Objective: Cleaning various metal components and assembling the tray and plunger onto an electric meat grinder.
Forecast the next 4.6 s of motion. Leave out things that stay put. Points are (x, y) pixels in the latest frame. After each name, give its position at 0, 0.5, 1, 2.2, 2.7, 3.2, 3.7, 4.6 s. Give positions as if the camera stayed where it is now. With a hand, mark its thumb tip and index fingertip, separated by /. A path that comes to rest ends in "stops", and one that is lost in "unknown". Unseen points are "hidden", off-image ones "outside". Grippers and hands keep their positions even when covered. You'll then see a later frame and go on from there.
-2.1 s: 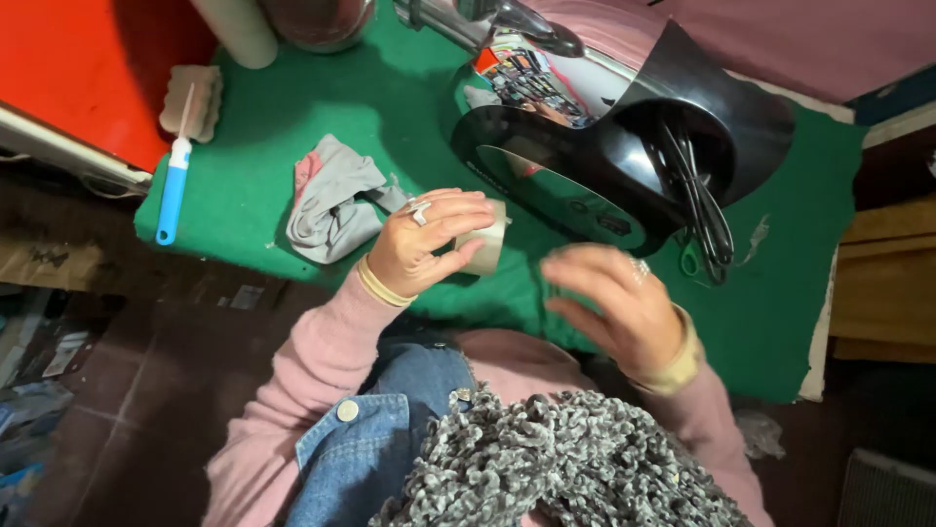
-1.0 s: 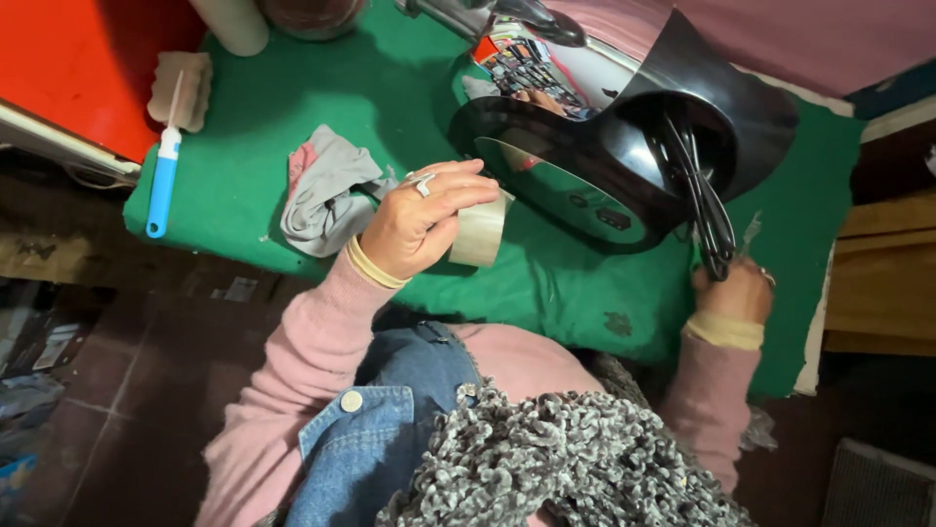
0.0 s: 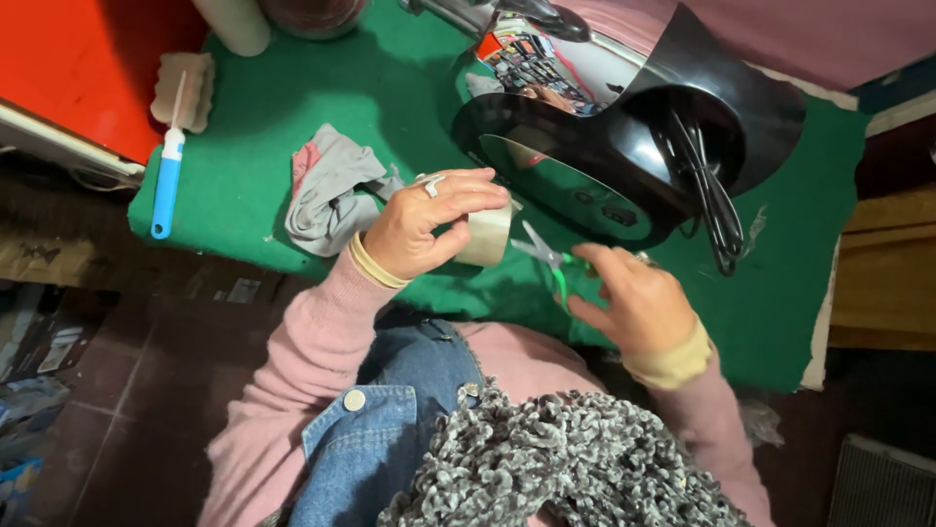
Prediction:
roll of clear packing tape: (484, 233) (479, 238) (480, 236) (480, 234) (478, 233) (478, 240) (470, 246) (462, 250)
green-handled scissors: (554, 259) (527, 233) (532, 236) (545, 238) (540, 263) hidden hidden hidden
strip of clear tape: hidden hidden hidden (486, 152) (489, 152) (493, 165) (495, 180) (467, 177)
left hand: (462, 225)/(497, 201) (461, 231)/(492, 211) (461, 227)/(490, 203) (467, 228)/(469, 161) (468, 224)/(470, 165) (472, 226)/(475, 173) (450, 226)/(475, 187) (455, 224)/(450, 178)
right hand: (575, 302)/(577, 250) (549, 271)/(552, 219) (561, 259)/(551, 227) (560, 265)/(557, 232) (566, 286)/(566, 264) (506, 221)/(486, 191) (492, 216)/(471, 195) (491, 237)/(484, 223)

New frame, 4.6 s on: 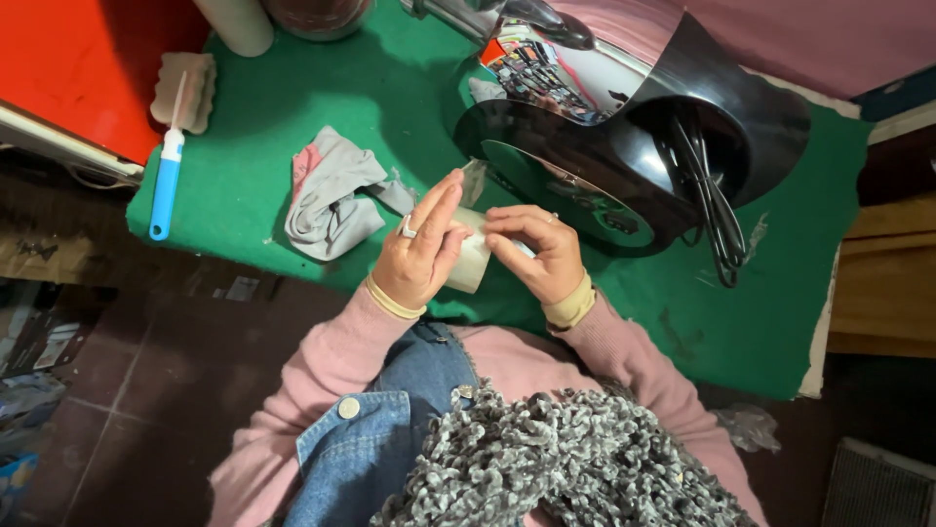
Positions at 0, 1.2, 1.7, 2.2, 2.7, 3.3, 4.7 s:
roll of clear packing tape: (467, 253) (466, 250) (463, 242) (465, 233) (469, 234) (472, 223) (481, 212)
strip of clear tape: (472, 181) (474, 178) (458, 183) (446, 177) (427, 174) (404, 157) (596, 256)
left hand: (460, 227)/(455, 182) (478, 249)/(459, 179) (465, 235)/(440, 200) (466, 236)/(430, 196) (466, 236)/(408, 186) (452, 236)/(376, 167) (550, 291)/(574, 241)
right hand: (495, 240)/(488, 227) (490, 237)/(495, 229) (469, 268)/(485, 231) (471, 265)/(484, 235) (472, 266)/(511, 254) (476, 269)/(505, 227) (611, 277)/(618, 284)

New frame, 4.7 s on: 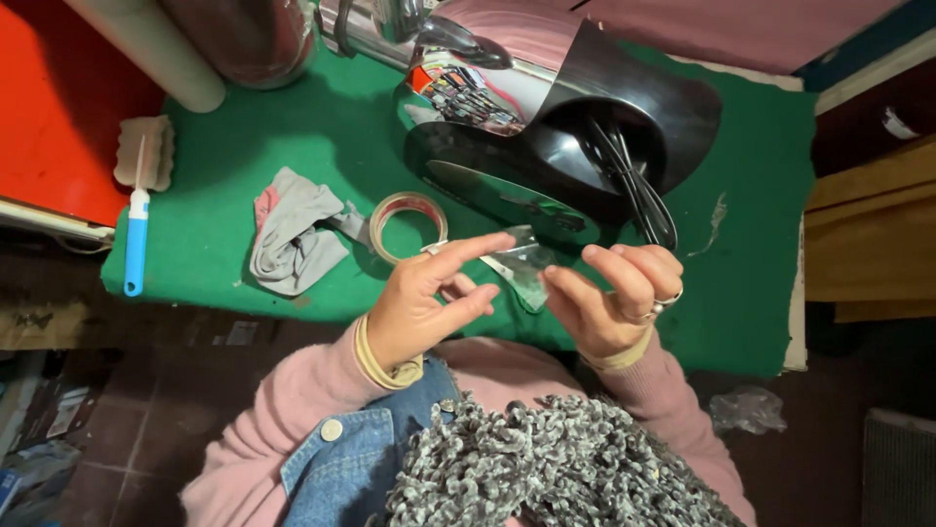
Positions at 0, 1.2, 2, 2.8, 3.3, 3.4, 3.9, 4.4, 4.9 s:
bundled black power cord: (638, 190) (638, 190) (622, 208) (622, 211) (622, 213) (623, 213) (624, 210) (622, 198) (613, 191)
strip of clear tape: (526, 255) (592, 212) (628, 170) (628, 180) (628, 178) (628, 178) (627, 178) (623, 168) (609, 168)
left hand: (490, 295)/(504, 244) (569, 218)/(588, 186) (595, 178)/(628, 152) (608, 176)/(640, 155) (600, 168)/(633, 148) (604, 171)/(632, 146) (610, 153)/(631, 124) (589, 148)/(600, 117) (562, 153)/(573, 130)
right hand: (545, 272)/(549, 278) (615, 254)/(674, 226) (620, 244)/(647, 220) (616, 248)/(645, 222) (617, 251)/(643, 224) (617, 251)/(643, 224) (620, 251)/(648, 222) (623, 240)/(646, 215) (610, 225)/(619, 213)

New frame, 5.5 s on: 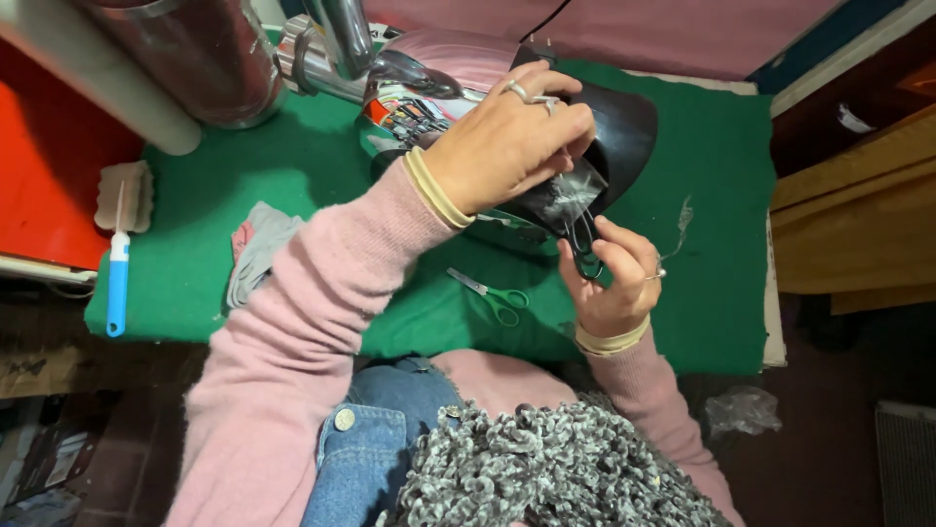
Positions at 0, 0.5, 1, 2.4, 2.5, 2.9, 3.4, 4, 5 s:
left hand: (563, 160)/(567, 141) (563, 170)/(571, 143) (562, 173)/(557, 164) (547, 201)/(560, 172) (547, 199)/(563, 174) (544, 205)/(563, 169) (539, 207)/(557, 165) (539, 212)/(554, 174) (540, 202)/(555, 168)
right hand: (562, 239)/(604, 244) (562, 245)/(591, 223) (568, 252)/(583, 186) (565, 235)/(563, 170) (566, 232)/(562, 171) (569, 219)/(566, 171) (555, 228)/(565, 166) (582, 237)/(581, 188) (559, 216)/(586, 203)

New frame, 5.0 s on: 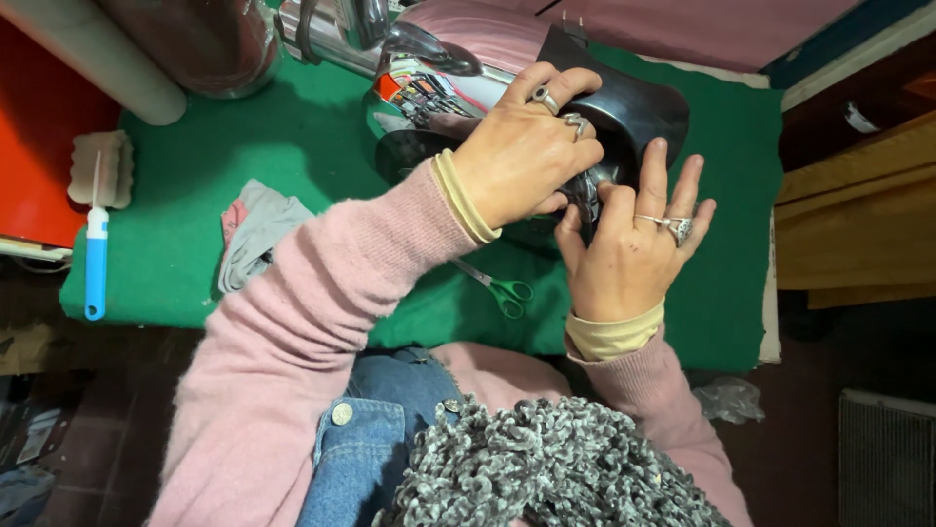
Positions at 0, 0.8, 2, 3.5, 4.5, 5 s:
roll of clear packing tape: hidden hidden (387, 256) (440, 278) (427, 275) (418, 286)
strip of clear tape: (588, 190) (598, 181) (595, 209) stops
left hand: (557, 195)/(577, 160) (555, 193)/(594, 144) (366, 290)/(334, 251) (388, 303)/(375, 297) (396, 257)/(403, 247) (411, 252)/(409, 245)
right hand: (575, 210)/(606, 198) (575, 257)/(636, 187) (448, 293)/(420, 263) (443, 327)/(458, 301) (431, 300)/(442, 282) (516, 303)/(510, 282)

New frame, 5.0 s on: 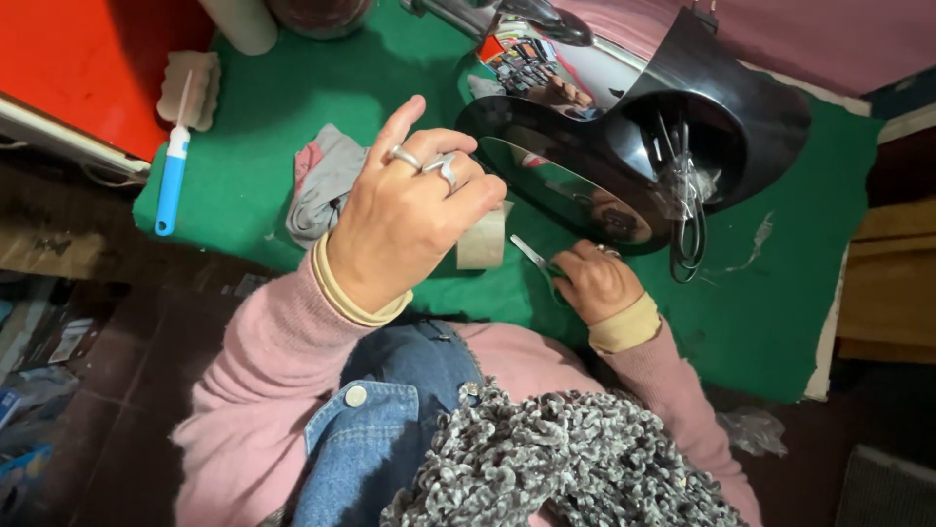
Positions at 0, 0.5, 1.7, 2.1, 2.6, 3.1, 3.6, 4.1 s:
green-handled scissors: (546, 266) (553, 272) (526, 256) (525, 255) (526, 258) (528, 261) (548, 271) (531, 269)
strip of clear tape: hidden hidden hidden (449, 198) (350, 153) (430, 150) (435, 156) (450, 175)
left hand: (487, 201)/(487, 193) (483, 198)/(486, 191) (467, 206)/(478, 199) (444, 184)/(430, 179) (369, 167)/(322, 127) (465, 243)/(463, 221) stops

